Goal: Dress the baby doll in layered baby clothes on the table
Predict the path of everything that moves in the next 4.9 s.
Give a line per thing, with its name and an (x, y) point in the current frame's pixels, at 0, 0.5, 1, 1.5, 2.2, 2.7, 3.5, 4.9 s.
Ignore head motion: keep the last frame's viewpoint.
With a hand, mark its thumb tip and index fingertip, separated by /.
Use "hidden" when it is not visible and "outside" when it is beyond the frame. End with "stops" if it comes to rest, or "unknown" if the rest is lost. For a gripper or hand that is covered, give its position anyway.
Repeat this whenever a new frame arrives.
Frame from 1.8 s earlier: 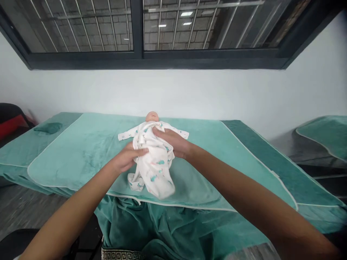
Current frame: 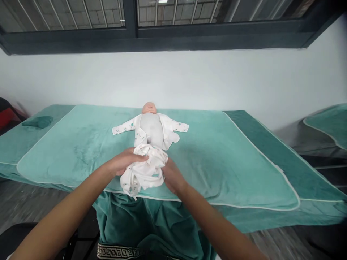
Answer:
white printed baby pants: (144, 169) (150, 181) (149, 169) (150, 162) (150, 150) (152, 150) (152, 150) (155, 167)
baby doll in open white jacket: (150, 130) (150, 130) (152, 129) (152, 127) (155, 125) stops
left hand: (149, 159)/(153, 155) (159, 177)/(165, 171) (154, 153)/(157, 153) (156, 147)/(154, 145) (152, 127)/(151, 131) (158, 133)/(156, 135) (157, 133)/(156, 138) (150, 161)/(150, 163)
right hand: (152, 159)/(148, 153) (162, 172)/(158, 169) (165, 158)/(164, 156) unknown

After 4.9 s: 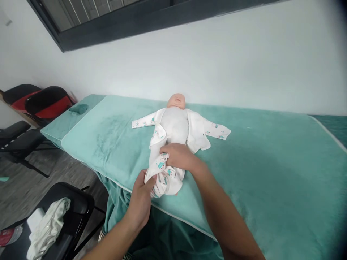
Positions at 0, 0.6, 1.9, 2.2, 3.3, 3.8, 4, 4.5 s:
white printed baby pants: (163, 177) (164, 182) (155, 172) (156, 173) (156, 180) (153, 173) (153, 173) (154, 165)
left hand: (156, 171)/(157, 171) (155, 189)/(154, 181) unknown
right hand: (162, 160)/(162, 158) (163, 164)/(161, 161) (159, 163)/(164, 161) (157, 167)/(162, 162) (160, 178)/(159, 164) (158, 167)/(155, 158) (157, 165)/(154, 158) (156, 162)/(155, 157)

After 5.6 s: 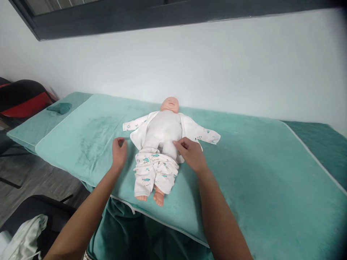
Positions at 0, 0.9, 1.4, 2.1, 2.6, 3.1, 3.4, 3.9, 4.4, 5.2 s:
white printed baby pants: (156, 171) (155, 174) (156, 170) (161, 152) (161, 158) (161, 157) (162, 156) (164, 158) (162, 157) (160, 157)
right hand: (174, 143)/(179, 149) (174, 168)/(177, 167) (175, 151)/(178, 149) (181, 127)/(179, 125) (179, 132)/(182, 137) (180, 139)/(182, 140) (180, 135)/(184, 136) (180, 134)/(184, 127) (181, 132)/(183, 128) (181, 129)/(180, 127)

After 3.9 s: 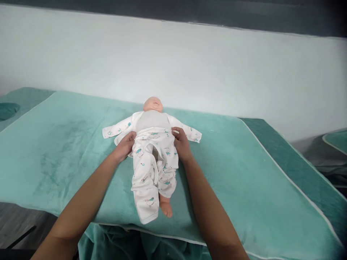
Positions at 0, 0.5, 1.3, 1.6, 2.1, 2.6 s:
left hand: (141, 143)/(136, 141) (138, 142)/(136, 138) (134, 135)/(136, 130) (135, 128)/(137, 126) (136, 128)/(139, 125) (138, 117)/(138, 120)
right hand: (169, 137)/(172, 130) (170, 136)/(171, 131) (169, 132)/(168, 131) (167, 127)/(167, 132) (166, 126)/(164, 126) (161, 116)/(163, 121)

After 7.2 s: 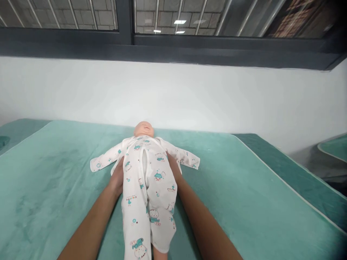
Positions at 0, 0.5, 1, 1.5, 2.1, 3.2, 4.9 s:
white printed baby pants: (148, 191) (147, 188) (145, 189) (143, 191) (146, 201) (145, 200) (149, 188)
left hand: (132, 154)/(135, 153) (126, 156)/(133, 153) (124, 162)/(126, 158) (126, 187)/(129, 181) (125, 187)/(130, 183) (115, 187)/(119, 181) (139, 185)/(144, 175)
right hand: (159, 157)/(155, 153) (158, 158)/(158, 150) (170, 170)/(169, 164) (166, 234)/(160, 227) outside outside (158, 177)/(155, 172)

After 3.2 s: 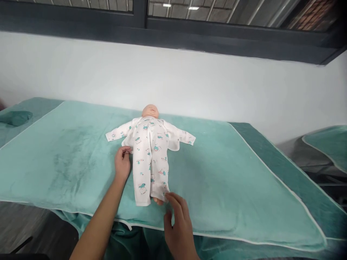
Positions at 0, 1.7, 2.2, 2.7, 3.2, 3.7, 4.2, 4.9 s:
white printed baby pants: (151, 159) (153, 154) (160, 156) (155, 156) (157, 163) (156, 164) (155, 162) (153, 164)
baby doll in open white jacket: (150, 134) (153, 133) (158, 133) (154, 134) (154, 138) stops
left hand: (127, 153)/(130, 149) (147, 149)/(149, 145) (153, 155)/(151, 144) (144, 149)/(145, 142) (135, 162)/(140, 161) (136, 164)/(138, 170) (141, 169)/(145, 166) (139, 166)/(140, 169)
right hand: (170, 209)/(163, 196) (160, 149)/(158, 145) unknown

